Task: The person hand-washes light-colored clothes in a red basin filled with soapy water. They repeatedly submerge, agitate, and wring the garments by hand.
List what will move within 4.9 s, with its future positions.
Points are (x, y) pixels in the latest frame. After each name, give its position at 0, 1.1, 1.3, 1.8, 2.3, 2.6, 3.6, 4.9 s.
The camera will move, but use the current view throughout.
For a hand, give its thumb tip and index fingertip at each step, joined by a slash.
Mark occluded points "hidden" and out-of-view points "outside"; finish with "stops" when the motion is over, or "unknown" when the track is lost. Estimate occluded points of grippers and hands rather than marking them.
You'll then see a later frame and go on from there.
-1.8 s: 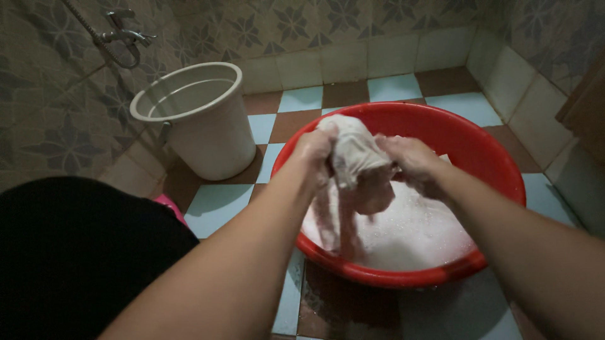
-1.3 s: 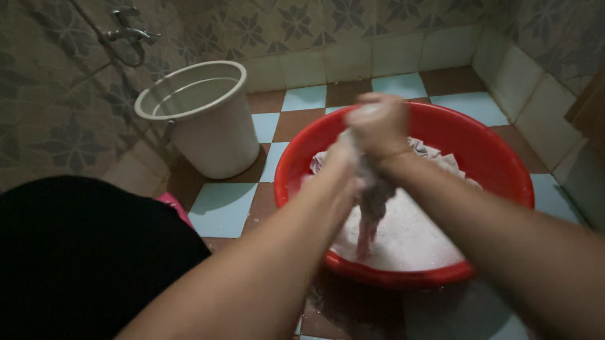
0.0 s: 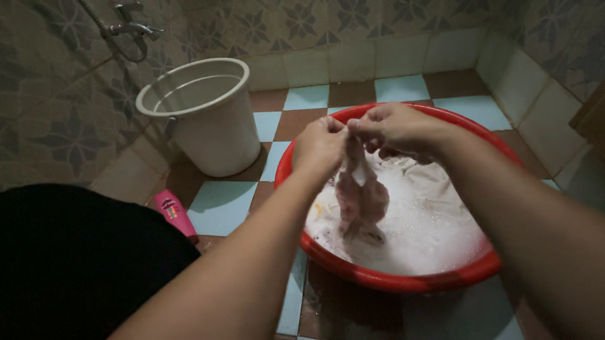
small white garment: (360, 192) (359, 190) (389, 182) (354, 159) (378, 183) (349, 152) (353, 168) (346, 155)
left hand: (344, 132)/(339, 138) (354, 122)/(367, 132) (378, 104)/(389, 118) (313, 40)/(312, 78) (372, 88)/(394, 105) (313, 60)/(349, 82) (322, 60)/(362, 87) (316, 112)/(345, 119)
right hand: (352, 124)/(364, 139) (337, 110)/(349, 117) (375, 112)/(386, 127) (377, 134)/(368, 143) (379, 111)/(379, 126) (379, 126)/(365, 136) (399, 86)/(375, 109) (376, 111)/(367, 115)

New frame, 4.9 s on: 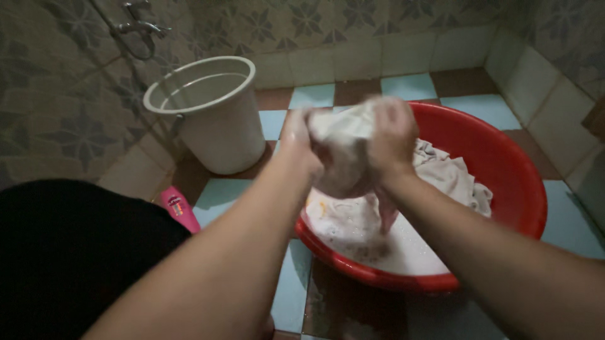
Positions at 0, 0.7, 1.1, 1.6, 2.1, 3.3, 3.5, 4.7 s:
small white garment: (346, 151) (360, 160) (366, 93) (353, 97) (365, 110) (351, 121) (357, 127) (259, 51)
left hand: (315, 108)/(345, 115) (370, 57)/(372, 83) (296, 5)/(299, 31) (316, 78)/(337, 108) (405, 121)/(413, 104) (353, 73)/(359, 91) (385, 100)/(387, 116) (252, 72)/(253, 83)
right hand: (376, 106)/(366, 110) (385, 162)/(363, 111) (367, 108)/(361, 127) (363, 73)/(340, 79) (374, 109)/(355, 118) (357, 123)/(363, 122) (331, 180)/(334, 182) (436, 249)/(416, 225)

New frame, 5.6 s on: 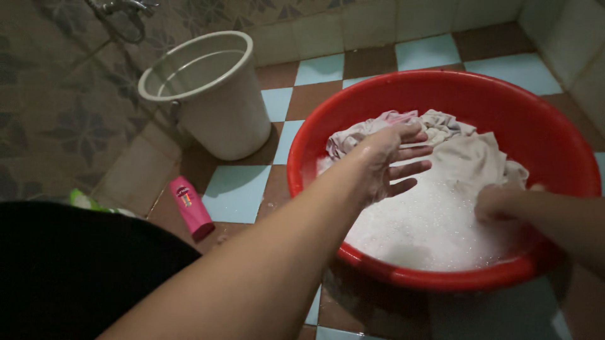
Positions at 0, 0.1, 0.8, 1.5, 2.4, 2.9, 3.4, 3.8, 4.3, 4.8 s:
off-white garment with red spot: hidden hidden hidden (412, 100) (408, 147) (397, 168) (361, 158) (370, 173) (366, 165) (377, 147)
left hand: (413, 128)/(425, 138) (406, 131)/(418, 140) (396, 155)/(401, 161) (387, 30)/(395, 36) (423, 136)/(421, 98) (390, 115)/(381, 123) (370, 85)/(366, 85) (365, 128)/(372, 134) (369, 114)/(380, 129) (388, 60)/(382, 69)
right hand: (466, 210)/(465, 197) (459, 204)/(457, 192) (425, 143)/(417, 137) (432, 29)/(421, 33) (410, 60)/(411, 67) (427, 121)/(420, 120) (442, 188)/(433, 190) (422, 175)/(404, 181) (364, 106)/(362, 106) (399, 79)/(382, 75)

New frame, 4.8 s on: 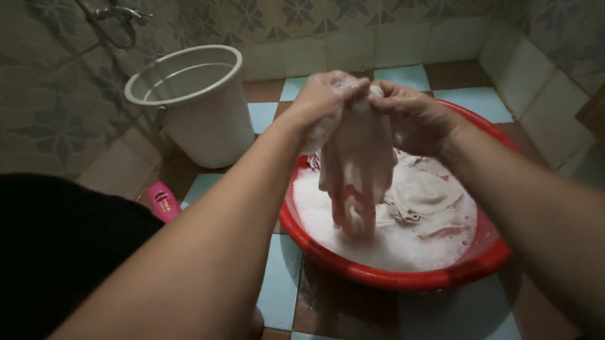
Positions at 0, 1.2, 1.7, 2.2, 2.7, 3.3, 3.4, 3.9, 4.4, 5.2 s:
off-white garment with red spot: (357, 159) (374, 184) (369, 179) (376, 161) (351, 146) (385, 176) (379, 192) (379, 188) (366, 154) (373, 153)
left hand: (368, 82)/(363, 89) (377, 81)/(393, 88) (370, 82)/(384, 92) (391, 80)/(411, 95) (319, 73)/(335, 93) (374, 115)/(389, 131) (372, 113)/(389, 131) (400, 97)/(413, 133) (355, 102)/(376, 112) (399, 100)/(398, 106)
right hand: (377, 98)/(363, 94) (346, 82)/(347, 93) (333, 97)/(337, 98) (361, 50)/(378, 49) (382, 166)/(380, 159) (346, 107)/(358, 112) (355, 107)/(360, 115) (392, 82)/(387, 116) (374, 80)/(360, 90) (372, 84)/(377, 83)

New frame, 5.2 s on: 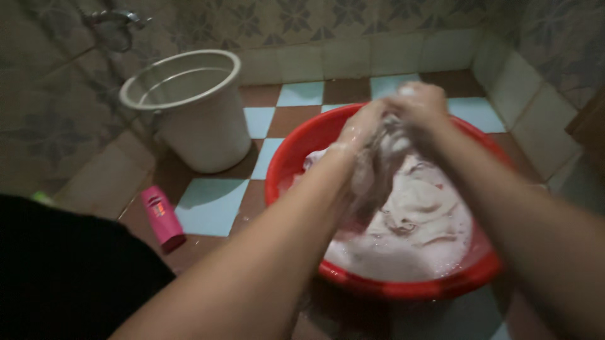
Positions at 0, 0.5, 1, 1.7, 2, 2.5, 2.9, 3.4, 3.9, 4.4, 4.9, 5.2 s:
off-white garment with red spot: (376, 165) (365, 154) (373, 187) (382, 187) (371, 183) (372, 198) (400, 178) (367, 198) (386, 158) (378, 170) (369, 174) (354, 138)
left hand: (404, 114)/(403, 119) (352, 81)/(364, 98) (367, 93)/(395, 111) (401, 209)/(396, 220) (371, 135)/(383, 147) (378, 143)/(398, 155) (379, 110)/(401, 119) (372, 148)/(400, 170) (353, 93)/(369, 109) (361, 88)/(394, 115) (366, 109)/(371, 119) (338, 73)/(347, 86)
right hand: (377, 96)/(382, 96) (379, 138)/(381, 136) (345, 87)/(364, 94) (399, 70)/(404, 105) (401, 149)/(394, 155) (361, 122)/(374, 139) (423, 138)/(405, 145) (352, 130)/(360, 138) (430, 122)/(419, 153) (415, 154)/(391, 171) (381, 125)/(383, 126) (384, 153)/(377, 145)

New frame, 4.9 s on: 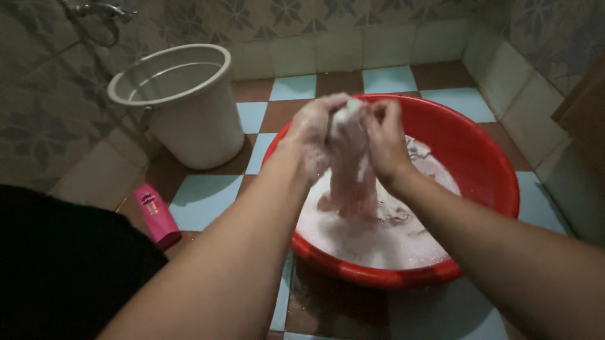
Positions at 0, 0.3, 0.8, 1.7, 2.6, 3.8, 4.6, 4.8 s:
off-white garment with red spot: (351, 162) (334, 129) (379, 191) (360, 154) (372, 187) (361, 180) (340, 177) (332, 171)
left hand: (344, 99)/(349, 109) (315, 64)/(324, 77) (374, 128)/(383, 147) (302, 115)/(309, 119) (369, 148)/(376, 155) (354, 115)/(357, 132) (310, 126)/(306, 135) (317, 125)/(329, 122)
right hand: (360, 114)/(362, 115) (364, 142)/(357, 134) (345, 107)/(350, 111) (396, 101)/(389, 113) (333, 121)/(341, 128) (385, 87)/(381, 117) (353, 139)/(350, 141) (345, 128)/(344, 140)

